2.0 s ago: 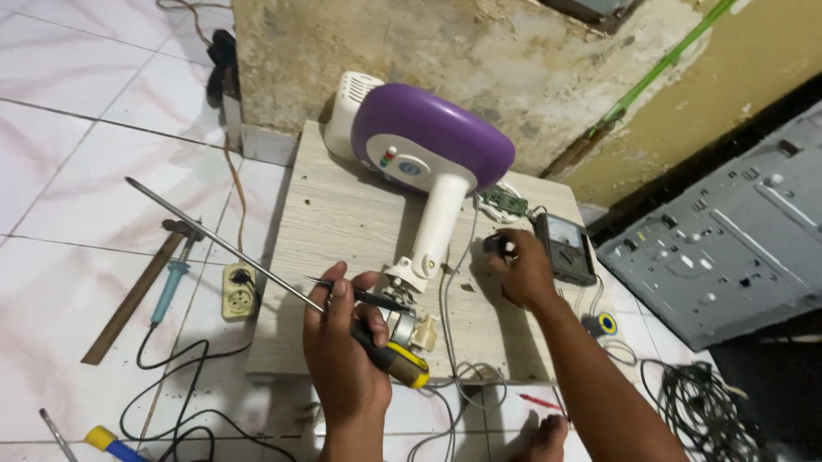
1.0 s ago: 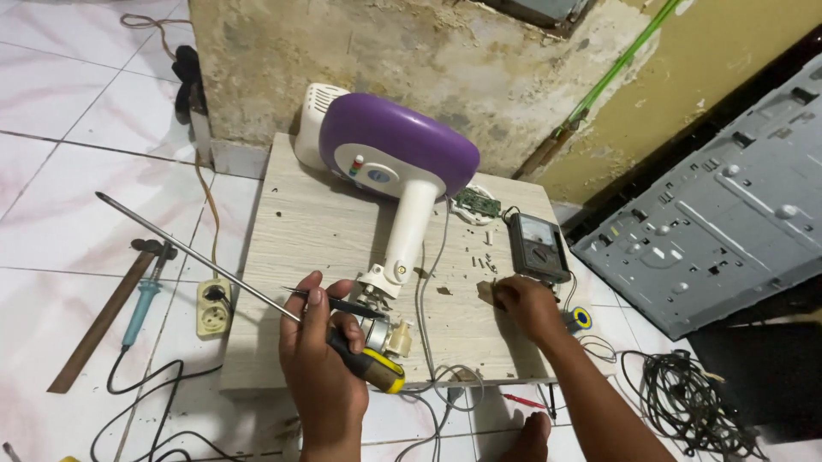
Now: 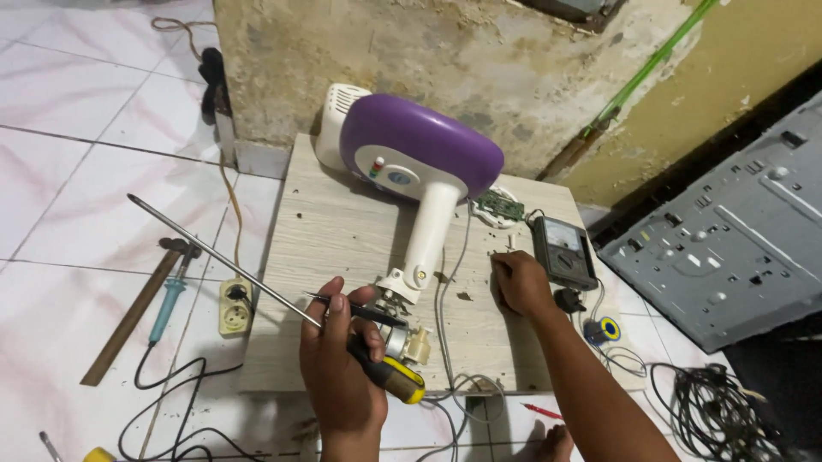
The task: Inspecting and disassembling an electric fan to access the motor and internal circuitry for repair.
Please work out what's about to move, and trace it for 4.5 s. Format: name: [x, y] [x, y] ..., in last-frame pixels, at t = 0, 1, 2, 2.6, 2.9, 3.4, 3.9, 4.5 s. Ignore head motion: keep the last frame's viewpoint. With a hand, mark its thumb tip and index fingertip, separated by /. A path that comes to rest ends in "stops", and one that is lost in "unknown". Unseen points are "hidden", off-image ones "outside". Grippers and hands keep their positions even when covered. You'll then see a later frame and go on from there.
long screwdriver with black and yellow handle: [277, 298] [444, 348] [443, 328] [505, 314] [515, 306] [482, 292] [498, 290] [552, 308]
black tweezers: [365, 312] [506, 353] [551, 306] stops
fan's metal motor with cream gearbox: [396, 341] [396, 341] [396, 341] [396, 341] [396, 341] [384, 327] [369, 315] [378, 326]
left hand: [337, 301]/[340, 281] [458, 328]/[466, 310] [457, 335]/[476, 330] [421, 343]/[409, 290] [324, 316]/[319, 298] [328, 326]/[322, 317] [319, 308]/[310, 303] [326, 324]/[320, 316]
right hand: [498, 270]/[495, 262] [524, 356]/[513, 356] [542, 335]/[552, 323] [515, 367]/[517, 341] [531, 361]/[531, 338] [490, 338]/[495, 310] [501, 343]/[506, 316] [563, 354]/[563, 332]

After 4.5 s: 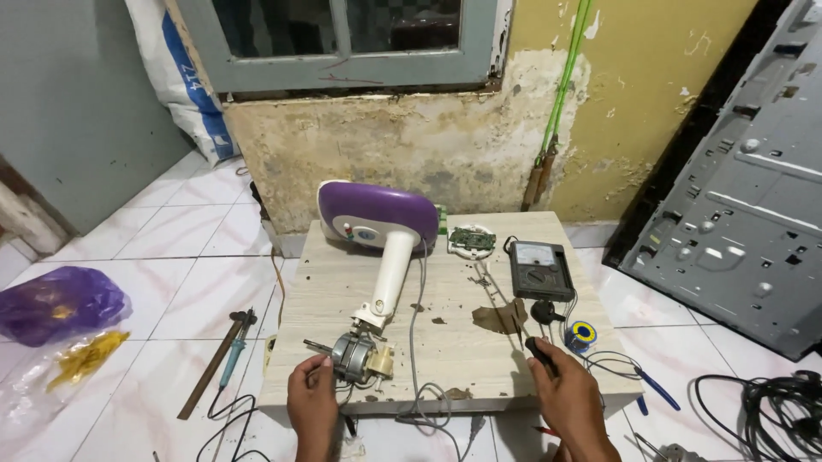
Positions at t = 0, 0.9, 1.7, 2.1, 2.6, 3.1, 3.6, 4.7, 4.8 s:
long screwdriver with black and yellow handle: [520, 326] [529, 322] [527, 318] [523, 321] [518, 324] [514, 323] [518, 325] [459, 448] [370, 423]
fan's metal motor with cream gearbox: [356, 358] [359, 356] [359, 357] [362, 364] [360, 368] [360, 368] [355, 366] [370, 374] [367, 373]
left hand: [327, 365]/[326, 360] [329, 366]/[328, 361] [331, 369]/[330, 363] [345, 373]/[334, 367] [374, 395]/[333, 369] [364, 385]/[332, 370] [334, 376]/[319, 367] [360, 401]/[331, 376] [361, 398]/[327, 375]
right hand: [534, 367]/[539, 348] [540, 364]/[547, 346] [531, 362]/[540, 341] [528, 371]/[535, 346] [519, 384]/[532, 353] [510, 384]/[528, 355] [514, 386]/[531, 358] outside outside

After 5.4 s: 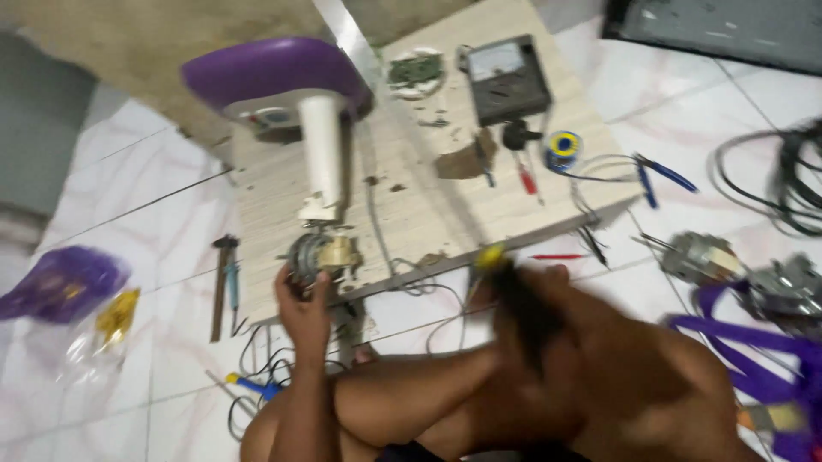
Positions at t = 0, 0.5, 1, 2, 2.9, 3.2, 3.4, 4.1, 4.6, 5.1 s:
long screwdriver with black and yellow handle: [443, 180] [450, 248] [443, 258] [449, 259] [452, 249] [454, 252] [455, 251] [454, 260] [455, 255] [459, 254]
left hand: [327, 277]/[290, 265] [323, 273]/[281, 252] [325, 270]/[287, 249] stops
right hand: [512, 292]/[545, 262] [525, 270]/[510, 249] [508, 272]/[499, 263] [511, 268]/[499, 267] [504, 265]/[503, 246] [499, 271]/[490, 253] [501, 271]/[489, 255] [497, 277]/[476, 260] [474, 263]/[476, 258] [455, 261]/[464, 256]

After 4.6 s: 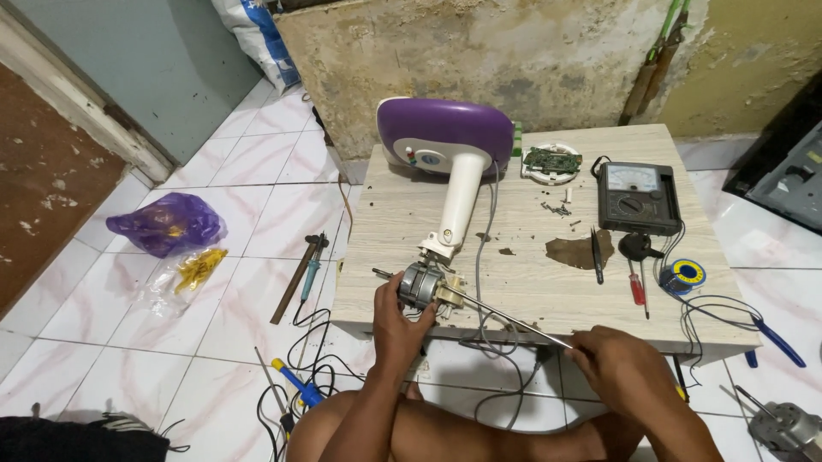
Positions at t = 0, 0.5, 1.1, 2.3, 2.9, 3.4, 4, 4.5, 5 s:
long screwdriver with black and yellow handle: [555, 339] [562, 339] [568, 336] [586, 347] [648, 342] [623, 369] [583, 356] [563, 352] [567, 347]
fan's metal motor with cream gearbox: [424, 286] [426, 286] [427, 288] [428, 286] [440, 291] stops
left hand: [433, 307]/[402, 273] [434, 307]/[403, 273] [436, 308]/[404, 274] [437, 306]/[413, 273] [449, 297]/[452, 285] [442, 298]/[449, 283] [442, 294]/[446, 285] [437, 296]/[443, 282] [447, 300]/[448, 280]
right hand: [574, 353]/[574, 349] [557, 344]/[566, 342] [536, 325]/[539, 332] [534, 328]/[535, 327] [646, 344]/[637, 360] [637, 410]/[638, 413] [607, 373]/[589, 359] [581, 369]/[565, 351] [591, 369]/[574, 353]

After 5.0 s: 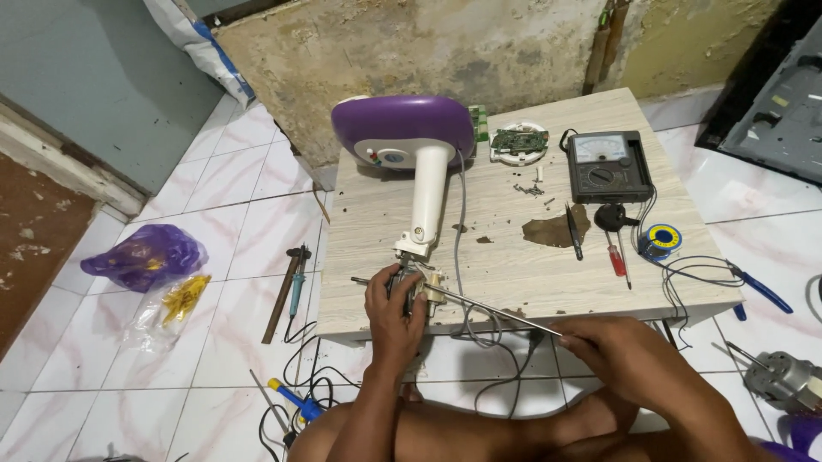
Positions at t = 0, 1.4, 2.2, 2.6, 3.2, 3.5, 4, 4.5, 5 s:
long screwdriver with black and yellow handle: [545, 329] [602, 253] [536, 332] [536, 334] [539, 342] [535, 334] [539, 338] [536, 339] [541, 344]
left hand: [423, 296]/[422, 276] [421, 244]/[417, 226] [429, 319]/[405, 278] [431, 320]/[404, 279] [431, 320]/[401, 276] [433, 322]/[401, 276] [428, 323]/[403, 277] [415, 319]/[401, 285] [416, 320]/[421, 310]
right hand: [570, 347]/[553, 333] [650, 310]/[648, 268] [608, 360]/[589, 345] [603, 360]/[583, 346] [598, 350]/[584, 351] [594, 360]/[582, 348] [581, 363]/[584, 348] [582, 371]/[572, 351] [542, 349]/[546, 350]

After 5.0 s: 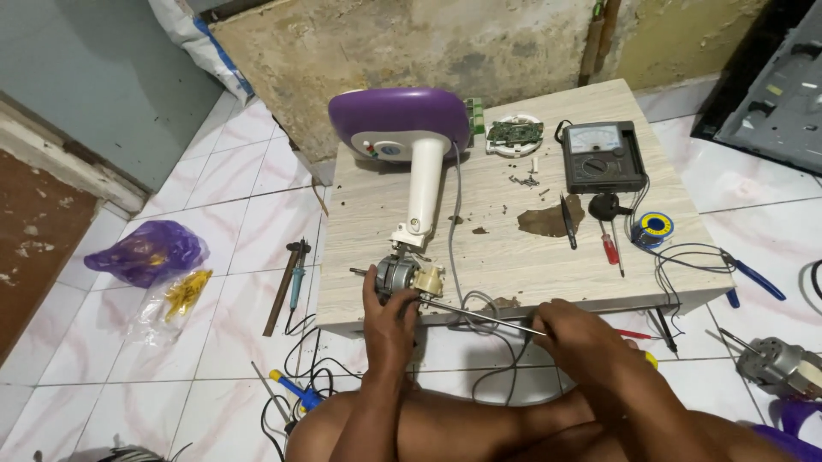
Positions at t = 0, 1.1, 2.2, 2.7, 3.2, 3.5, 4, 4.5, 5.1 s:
long screwdriver with black and yellow handle: [537, 332] [534, 332] [534, 342] [535, 339] [535, 344] [544, 323] [592, 317] [607, 272] [586, 262]
left hand: [414, 310]/[419, 300] [414, 308]/[413, 299] [414, 314]/[422, 296] [414, 311]/[422, 294] [414, 313]/[420, 295] [416, 309]/[420, 297] [420, 305]/[417, 297] [487, 261]/[488, 254] [465, 204]/[461, 190]
right hand: [538, 337]/[542, 338] [500, 332]/[512, 322] [494, 334]/[498, 319] [491, 329]/[494, 309] [489, 323]/[494, 317] [528, 308]/[521, 310] [584, 327]/[589, 357] [611, 286]/[604, 306] [599, 288]/[590, 261]

